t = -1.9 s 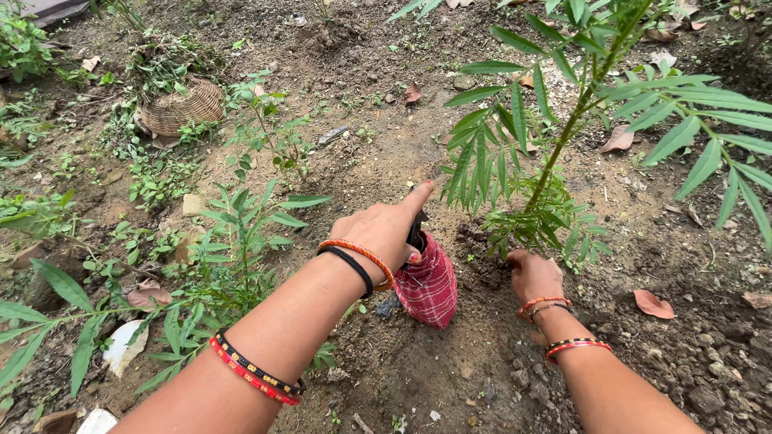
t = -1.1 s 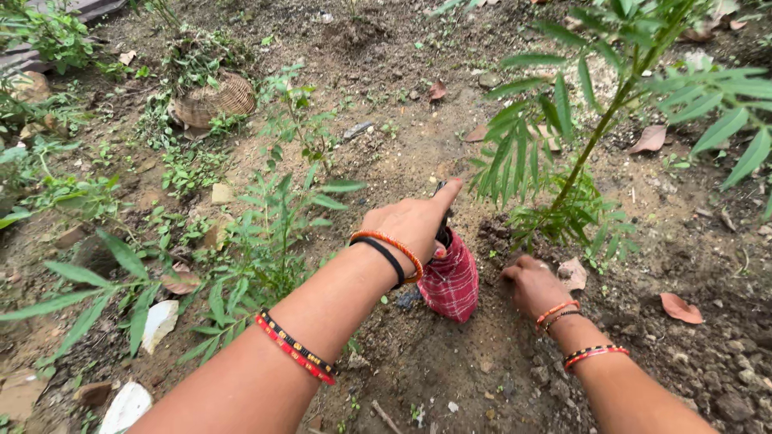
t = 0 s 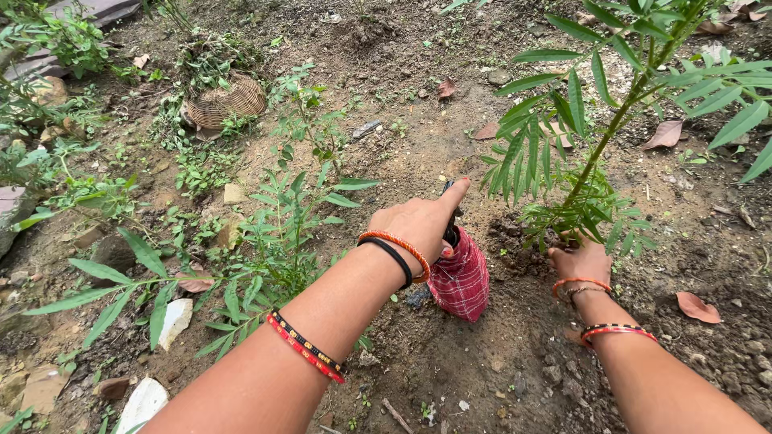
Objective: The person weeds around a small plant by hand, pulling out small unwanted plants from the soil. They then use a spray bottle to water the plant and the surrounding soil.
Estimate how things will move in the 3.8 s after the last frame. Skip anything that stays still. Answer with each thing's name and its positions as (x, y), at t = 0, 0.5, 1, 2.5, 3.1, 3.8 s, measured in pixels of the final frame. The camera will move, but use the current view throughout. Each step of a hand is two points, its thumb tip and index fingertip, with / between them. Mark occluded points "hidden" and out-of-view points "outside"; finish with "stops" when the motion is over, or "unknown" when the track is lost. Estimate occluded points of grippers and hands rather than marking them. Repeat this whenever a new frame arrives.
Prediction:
right hand: (553, 253)/(563, 239) (533, 245)/(541, 240) (536, 237)/(544, 242) (518, 247)/(541, 235) (534, 253)/(553, 237) (543, 241)/(553, 240)

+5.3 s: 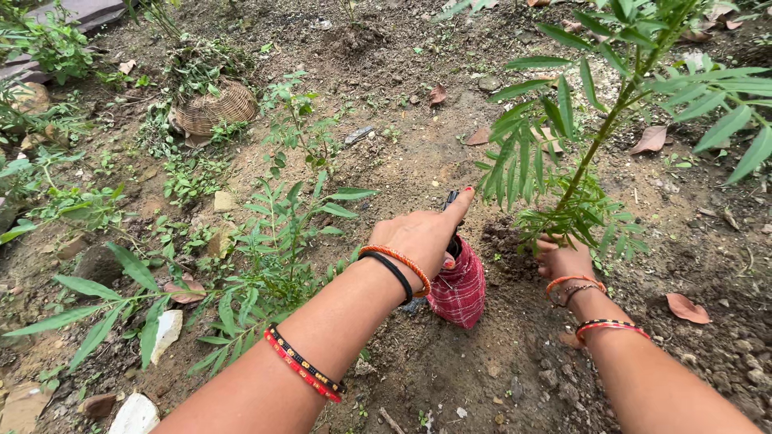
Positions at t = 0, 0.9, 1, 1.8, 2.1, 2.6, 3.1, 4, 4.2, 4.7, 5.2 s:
spray bottle wrapped in red checked cloth: (457, 281) (457, 284) (459, 284) (456, 285) (452, 285) (450, 271) (449, 263) (450, 284) stops
left hand: (450, 262)/(469, 190) (450, 261)/(469, 194) (451, 262)/(470, 195) (440, 267)/(460, 193) (434, 265)/(454, 195) (414, 246)/(429, 180) (417, 247)/(434, 176) (422, 255)/(443, 189) (425, 259)/(447, 194) (419, 257)/(440, 192) (426, 259)/(451, 191)
right hand: (545, 243)/(541, 234) (534, 260)/(533, 248) (538, 250)/(534, 240) (499, 241)/(505, 237) (515, 263)/(501, 247) (473, 249)/(476, 208) (466, 240)/(463, 220) (493, 273)/(490, 269) (506, 259)/(499, 256) (524, 250)/(520, 250) (523, 248)/(516, 244)

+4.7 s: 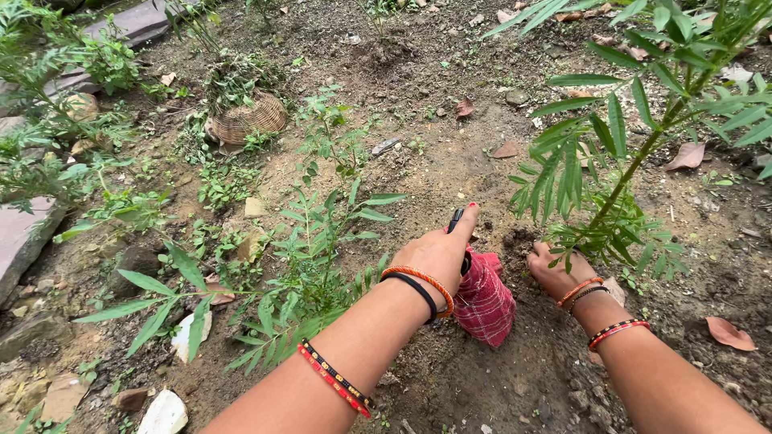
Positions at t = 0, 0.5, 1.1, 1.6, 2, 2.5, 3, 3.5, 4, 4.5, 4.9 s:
spray bottle wrapped in red checked cloth: (484, 297) (486, 297) (488, 298) (493, 310) (499, 317) (497, 305) (493, 301) (489, 300) (484, 294) (485, 294) (490, 295)
left hand: (450, 270)/(473, 206) (457, 272)/(483, 206) (467, 277)/(492, 209) (471, 279)/(500, 214) (484, 282)/(516, 220) (475, 283)/(500, 206) (468, 282)/(494, 206) (459, 281)/(482, 207) (443, 273)/(469, 203) (457, 272)/(484, 205) (463, 276)/(490, 205)
right hand: (552, 266)/(547, 265) (551, 264)/(544, 260) (551, 270)/(551, 265) (559, 326)/(546, 310) (563, 308)/(556, 304) (572, 279)/(576, 273) (569, 270)/(568, 268) (564, 265)/(564, 260) (564, 267)/(575, 261) (563, 266)/(563, 265) (562, 264)/(571, 262)

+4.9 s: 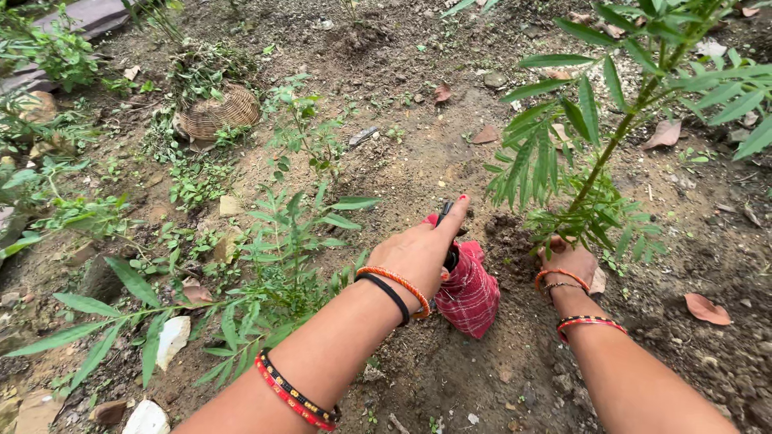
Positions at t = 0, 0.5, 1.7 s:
left hand: (440, 270)/(464, 196) (453, 276)/(477, 199) (457, 270)/(483, 198)
right hand: (543, 250)/(551, 247) (551, 261)/(551, 252) (562, 270)/(547, 257)

